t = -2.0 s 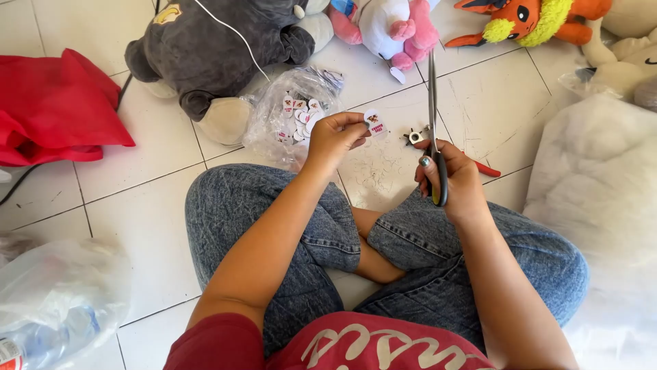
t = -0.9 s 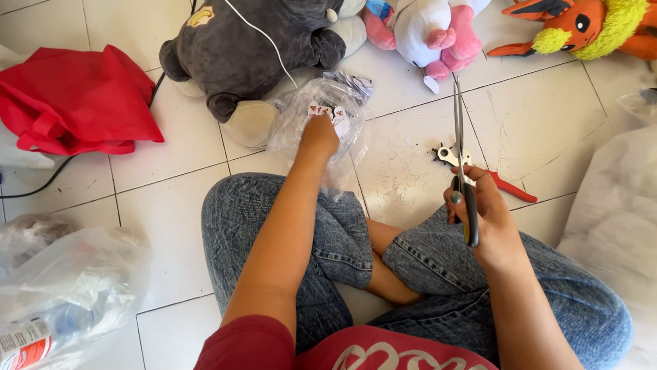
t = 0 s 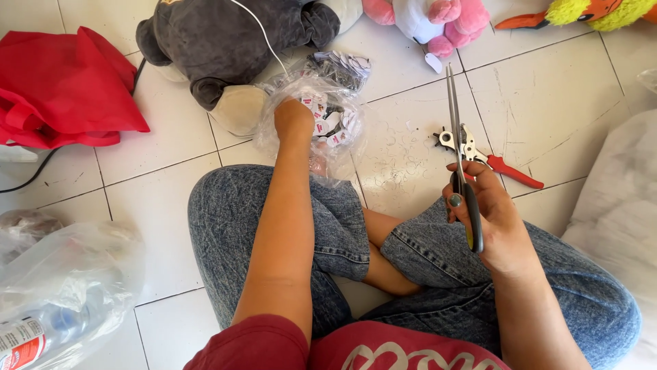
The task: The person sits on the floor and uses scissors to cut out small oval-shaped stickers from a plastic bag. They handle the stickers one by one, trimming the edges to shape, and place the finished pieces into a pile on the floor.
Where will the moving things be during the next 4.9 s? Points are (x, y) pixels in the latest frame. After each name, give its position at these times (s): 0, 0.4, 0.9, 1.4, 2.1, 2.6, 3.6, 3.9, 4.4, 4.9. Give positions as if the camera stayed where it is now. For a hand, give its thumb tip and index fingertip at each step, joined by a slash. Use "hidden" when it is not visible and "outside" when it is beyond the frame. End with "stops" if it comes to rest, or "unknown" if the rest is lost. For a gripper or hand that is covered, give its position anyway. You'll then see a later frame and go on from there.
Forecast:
black-handled scissors: (461, 173) (459, 175) (461, 177) (469, 165) (536, 151) (526, 158) (576, 164) (529, 156) (467, 160) (452, 163)
white oval printed sticker: hidden hidden hidden (392, 124) (474, 164) (450, 174) (489, 165) (461, 164) (449, 133) (435, 115)
white oval printed sticker: hidden hidden hidden (385, 130) (444, 168) (445, 155) (437, 178) (425, 165) (414, 142) (397, 127)
left hand: (301, 119)/(298, 112) (311, 121)/(311, 115) (316, 127)/(315, 120) (387, 123)/(388, 115) (445, 160)/(455, 155) (444, 167)/(465, 153) (467, 179)/(469, 157) (456, 165)/(450, 152) (441, 136)/(432, 105) (426, 115)/(426, 97)
right hand: (450, 196)/(450, 167) (448, 197)/(448, 168) (446, 199)/(450, 169) (444, 193)/(458, 158) (471, 179)/(506, 154) (475, 181)/(513, 156) (510, 171)/(548, 160) (467, 176)/(500, 161) (454, 196)/(445, 162) (445, 200)/(424, 175)

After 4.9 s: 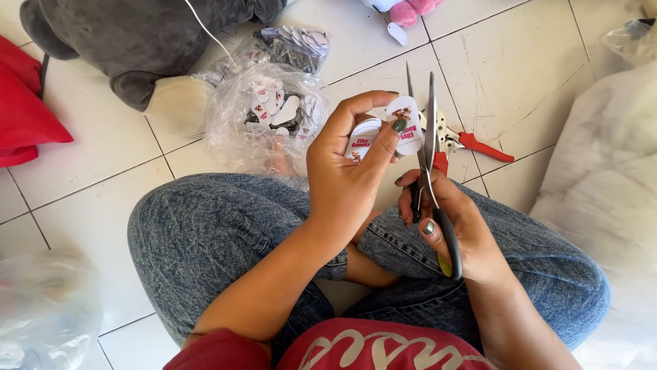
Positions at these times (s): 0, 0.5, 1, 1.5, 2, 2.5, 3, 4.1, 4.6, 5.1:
black-handled scissors: (428, 175) (434, 177) (434, 175) (433, 173) (431, 171) (428, 170) (438, 170) stops
white oval printed sticker: (406, 124) (412, 129) (416, 136) (413, 134) (411, 131) (409, 131) (406, 133) (422, 156) (420, 157) (414, 155)
white oval printed sticker: (362, 141) (366, 146) (371, 148) (372, 144) (370, 140) (369, 138) (366, 137) (381, 151) stops
left hand: (395, 126)/(394, 102) (401, 131)/(397, 106) (404, 137)/(409, 113) (405, 134)/(407, 111) (400, 129)/(404, 108) (398, 129)/(400, 109) (397, 127)/(403, 107) (419, 147)/(427, 128) (422, 148)/(427, 131) (407, 142)/(423, 127)
right hand: (425, 224)/(398, 185) (434, 227)/(403, 188) (437, 229)/(403, 194) (433, 226)/(407, 194) (423, 215)/(408, 192) (416, 209)/(406, 191) (433, 212)/(408, 175) (441, 220)/(408, 182) (440, 220)/(406, 186) (436, 220)/(411, 186)

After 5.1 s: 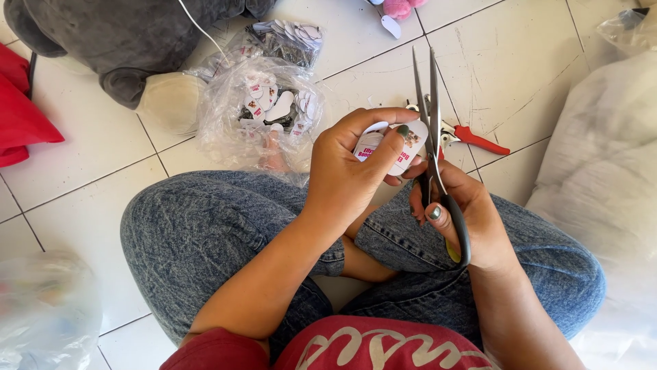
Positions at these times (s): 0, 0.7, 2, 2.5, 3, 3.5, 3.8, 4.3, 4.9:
black-handled scissors: (433, 162) (429, 164) (429, 165) (452, 150) (457, 146) (453, 149) (446, 152) (428, 163) (429, 166)
white oval printed sticker: (408, 147) (402, 146) (393, 139) (395, 118) (405, 128) (413, 132) (397, 123) (399, 126) (405, 133)
white oval printed sticker: (370, 144) (368, 144) (366, 136) (377, 118) (386, 121) (384, 128) (364, 126) (369, 122) (375, 128)
white oval printed sticker: hidden hidden hidden (380, 155) (383, 162) (379, 162) (370, 154) (359, 142) (365, 145)
left hand: (400, 134)/(416, 118) (400, 138)/(407, 131) (401, 140)/(409, 122) (368, 114)/(400, 94) (381, 132)/(409, 101) (409, 134)/(411, 110) (396, 123)/(384, 116) (405, 128)/(392, 115) (405, 136)/(399, 130)
right hand: (430, 212)/(406, 179) (427, 215)/(406, 186) (421, 209)/(408, 187) (442, 195)/(422, 168) (442, 189)/(428, 162) (436, 192)/(425, 162) (428, 189)/(422, 164) (422, 212)/(403, 177) (427, 219)/(402, 181)

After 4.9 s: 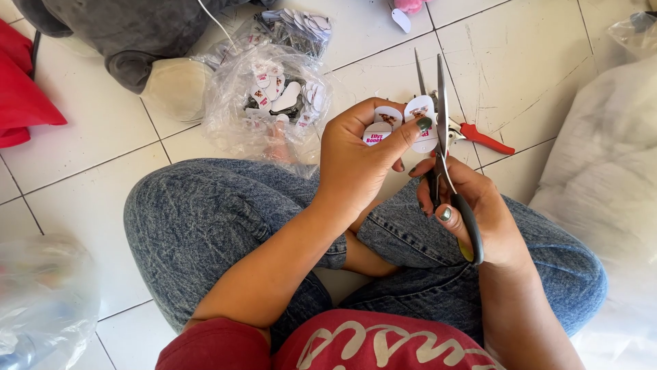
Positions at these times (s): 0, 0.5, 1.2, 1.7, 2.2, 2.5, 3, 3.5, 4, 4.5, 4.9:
black-handled scissors: (441, 159) (440, 157) (454, 147) (470, 165) (499, 161) (488, 150) (489, 140) (483, 145) (535, 137) (519, 138) (462, 167)
white oval printed sticker: (421, 123) (421, 124) (406, 109) (308, 98) (297, 100) (290, 101) stops
white oval printed sticker: (388, 119) (388, 119) (375, 106) (289, 90) (269, 51) (388, 100) (418, 126) (424, 132) (452, 173) (461, 140) (445, 129)
white oval printed sticker: (377, 136) (376, 135) (366, 125) (311, 92) (263, 63) (365, 123) (391, 157) (391, 169) (410, 167) (410, 158) hidden
left hand: (419, 128)/(412, 122) (418, 128)/(411, 121) (408, 115)/(400, 107) (290, 102)/(277, 111) (290, 56)/(292, 48) (376, 80)/(402, 75) (416, 116)/(439, 102) (430, 131)/(446, 105) (458, 183)/(461, 163) (461, 147)/(458, 112) (433, 127)/(437, 101)
right hand: (438, 212)/(412, 174) (433, 207)/(414, 180) (449, 192)/(427, 166) (499, 231)/(423, 179) (517, 230)/(444, 172) (486, 205)/(440, 158) (459, 185)/(450, 149) (456, 185)/(446, 151) (471, 178)/(487, 147) (487, 178)/(476, 148) (467, 229)/(421, 175)

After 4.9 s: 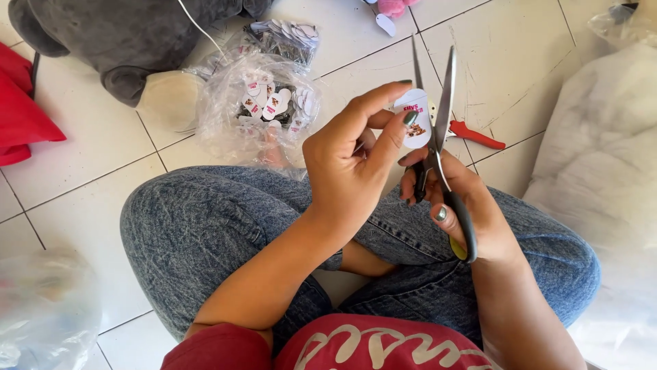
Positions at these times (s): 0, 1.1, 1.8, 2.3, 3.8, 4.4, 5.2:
white oval printed sticker: (414, 118) (411, 119) (409, 118) (408, 117) (408, 120) (409, 121) (393, 97)
left hand: (402, 117)/(403, 91) (402, 116)/(404, 92) (399, 118)/(400, 91) (398, 116)/(398, 90) (398, 119)/(400, 92) (400, 118)/(401, 95) (392, 111)/(382, 61)
right hand: (437, 210)/(399, 166) (434, 208)/(400, 176) (429, 206)/(403, 178) (427, 203)/(405, 177) (429, 206)/(402, 177) (419, 203)/(409, 184) (430, 204)/(403, 171)

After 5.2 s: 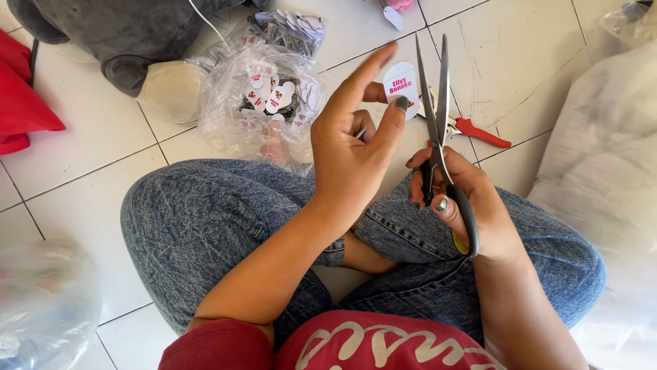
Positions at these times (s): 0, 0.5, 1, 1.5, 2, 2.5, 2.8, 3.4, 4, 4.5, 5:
white oval printed sticker: (401, 90) (419, 100) (419, 107) (419, 108) (415, 107) (412, 104) (418, 116) (420, 113) (408, 123) (405, 125) (395, 113)
white oval printed sticker: (360, 134) (374, 139) (378, 142) (379, 143) (373, 140) (374, 140) (371, 140) (367, 135) hidden hidden hidden
left hand: (399, 105)/(390, 53) (418, 116)/(412, 118) (418, 120)/(415, 117) (420, 122)/(415, 119) (415, 123)/(409, 123) (415, 121)/(410, 112) (409, 115)/(409, 100) (414, 116)/(418, 102) (419, 119)/(420, 101) (415, 119)/(417, 109) (400, 110)/(407, 78)
right hand: (437, 203)/(409, 168) (441, 202)/(410, 167) (442, 203)/(412, 169) (440, 203)/(415, 172) (441, 207)/(410, 176) (435, 197)/(414, 176) (432, 198)/(413, 173) (444, 199)/(419, 165) (439, 209)/(414, 173) (436, 208)/(415, 179) (435, 200)/(421, 176)

